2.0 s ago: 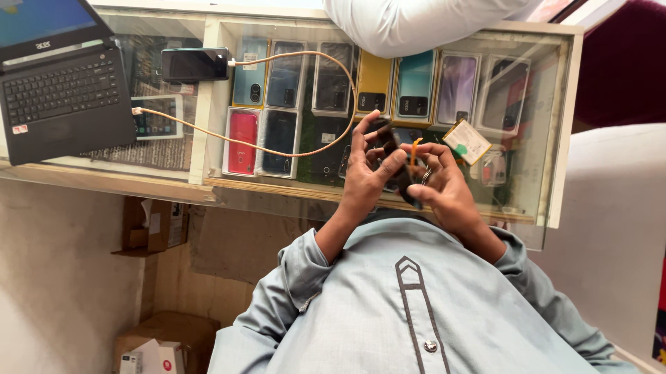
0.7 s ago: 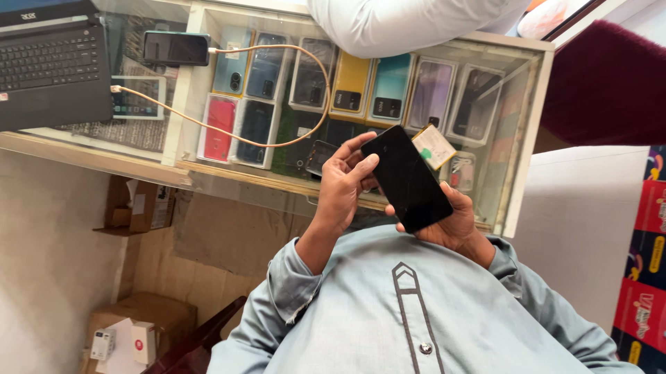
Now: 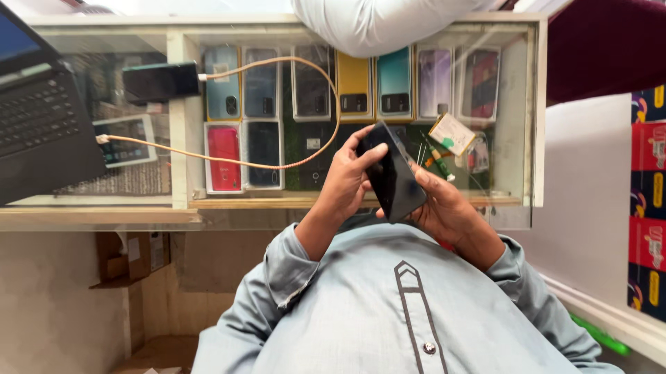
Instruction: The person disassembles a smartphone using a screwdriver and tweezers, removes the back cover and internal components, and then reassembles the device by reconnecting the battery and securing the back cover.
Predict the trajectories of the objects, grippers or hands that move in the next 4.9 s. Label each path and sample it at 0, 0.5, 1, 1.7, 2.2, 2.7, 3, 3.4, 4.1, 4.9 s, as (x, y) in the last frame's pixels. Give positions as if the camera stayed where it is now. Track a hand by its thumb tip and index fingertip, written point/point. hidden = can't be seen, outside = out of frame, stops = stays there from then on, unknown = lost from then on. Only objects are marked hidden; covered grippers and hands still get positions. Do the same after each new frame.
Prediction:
black smartphone: (392, 172) (351, 176) (364, 162) (494, 233) outside outside outside outside outside outside
left hand: (382, 146)/(379, 125) (353, 154)/(351, 134) (371, 150)/(374, 132) (498, 229)/(514, 204) outside outside outside outside outside outside
right hand: (422, 172)/(387, 159) (370, 181)/(362, 172) (386, 183)/(387, 171) (494, 261)/(477, 257) outside unknown

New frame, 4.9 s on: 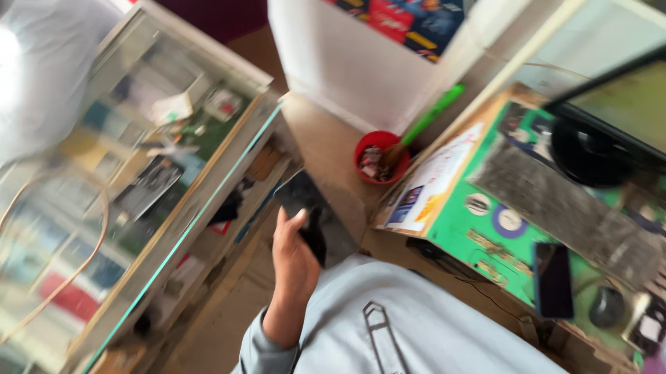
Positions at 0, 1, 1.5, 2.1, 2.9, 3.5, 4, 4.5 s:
black smartphone: (314, 218) (13, 135) outside outside outside outside outside outside
thin black plastic sheet with tab: hidden (133, 49) outside outside outside outside outside (42, 34)
left hand: (301, 216)/(301, 192) outside/(3, 115) outside outside outside outside outside outside
right hand: (587, 122)/(601, 110) (131, 105)/(131, 100) outside outside outside outside outside outside/(4, 61)

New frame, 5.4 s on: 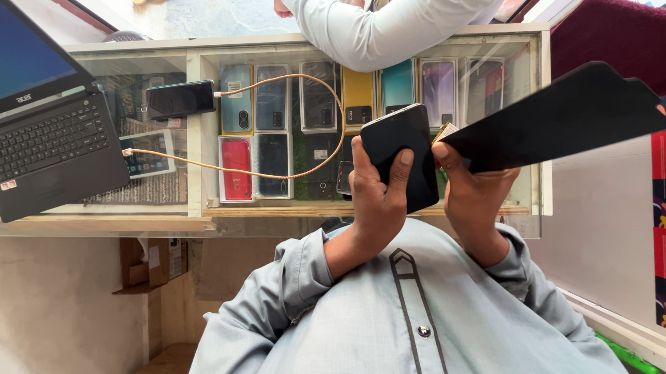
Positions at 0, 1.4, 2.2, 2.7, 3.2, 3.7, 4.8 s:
black smartphone: (401, 160) (391, 155) (393, 166) (392, 167) (389, 164) (403, 169) (409, 182)
thin black plastic sheet with tab: (554, 123) (500, 86) (489, 104) (489, 124) (489, 140) (518, 113) (528, 96)
left hand: (408, 153)/(390, 137) (392, 136)/(372, 119) (393, 149)/(381, 133) (391, 148)/(379, 136) (387, 142)/(379, 130) (409, 150)/(398, 134) (417, 167)/(402, 145)
right hand: (436, 146)/(449, 148) (420, 146)/(427, 148) (420, 164)/(429, 168) (422, 181)/(432, 179) (425, 190)/(432, 193) (433, 159)/(437, 166) (445, 144)/(450, 147)

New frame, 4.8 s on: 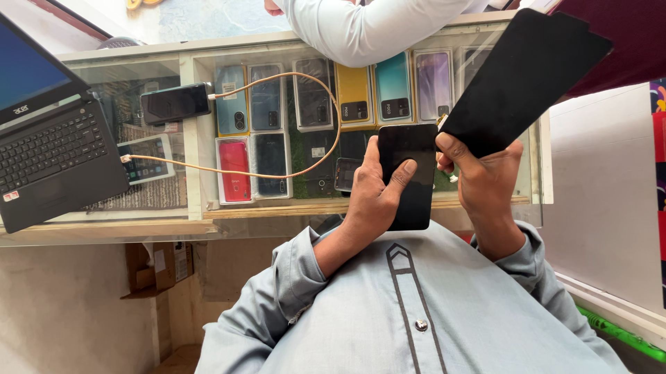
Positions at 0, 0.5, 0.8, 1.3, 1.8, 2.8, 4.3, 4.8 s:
black smartphone: (406, 177) (402, 184) (400, 186) (399, 193) (400, 196) (396, 190) (407, 212) (409, 215)
thin black plastic sheet with tab: (523, 83) (468, 67) (465, 72) (444, 88) (404, 102) (490, 110) (483, 112) (553, 118)
left hand: (413, 161)/(397, 139) (408, 169)/(388, 143) (407, 170)/(398, 147) (414, 159)/(401, 145) (416, 163)/(403, 150) (408, 158)/(392, 139) (429, 191)/(414, 162) (427, 194)/(414, 164)
right hand: (441, 136)/(446, 138) (431, 132)/(438, 132) (431, 132)/(434, 135) (430, 145)/(435, 148) (427, 148)/(433, 147) (428, 144)/(431, 148) (426, 160)/(426, 167) (459, 155)/(452, 157)

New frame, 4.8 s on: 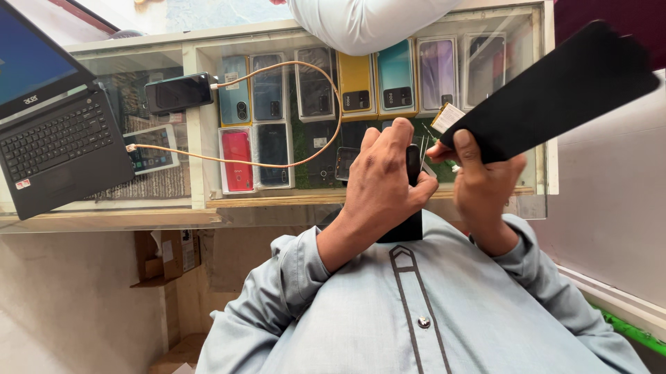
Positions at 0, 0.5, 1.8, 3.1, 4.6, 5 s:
black smartphone: (404, 194) (406, 191) (416, 159) (400, 189) (403, 186) (408, 186)
thin black plastic sheet with tab: (549, 93) (530, 107) (424, 221) (479, 114) (512, 102) (473, 75)
left hand: (422, 173)/(408, 143) (422, 176)/(412, 145) (424, 169)/(411, 153) (414, 176)/(402, 140) (421, 171)/(410, 138) (427, 167)/(408, 128)
right hand: (455, 134)/(448, 137) (436, 150)/(437, 156) (431, 174)/(433, 156) (414, 158)/(418, 155) (427, 147)/(432, 144) (433, 141)/(436, 137)

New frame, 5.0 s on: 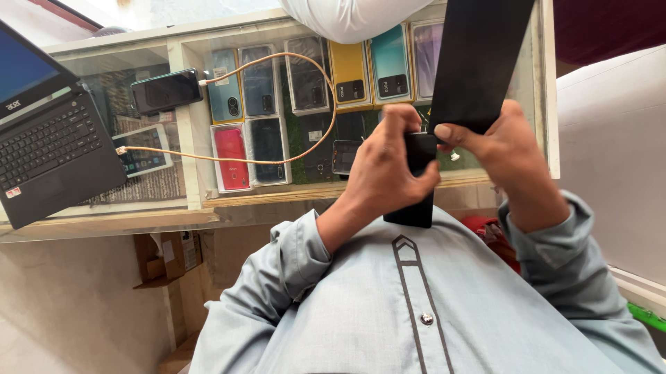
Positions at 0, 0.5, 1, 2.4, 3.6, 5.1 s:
black smartphone: (412, 180) (417, 180) (417, 180) (419, 182) (423, 190) (426, 172)
thin black plastic sheet with tab: (479, 57) (450, 59) (432, 67) (426, 69) (367, 105) (371, 96)
left hand: (432, 158)/(410, 118) (439, 162)/(419, 134) (440, 162)/(419, 135) (442, 164)/(416, 134) (445, 176)/(425, 159) (442, 168)/(442, 157)
right hand: (437, 130)/(439, 126) (442, 132)/(448, 130) (438, 134)/(447, 134) (421, 132)/(422, 128) (409, 143)/(415, 130) (414, 133)/(420, 119)

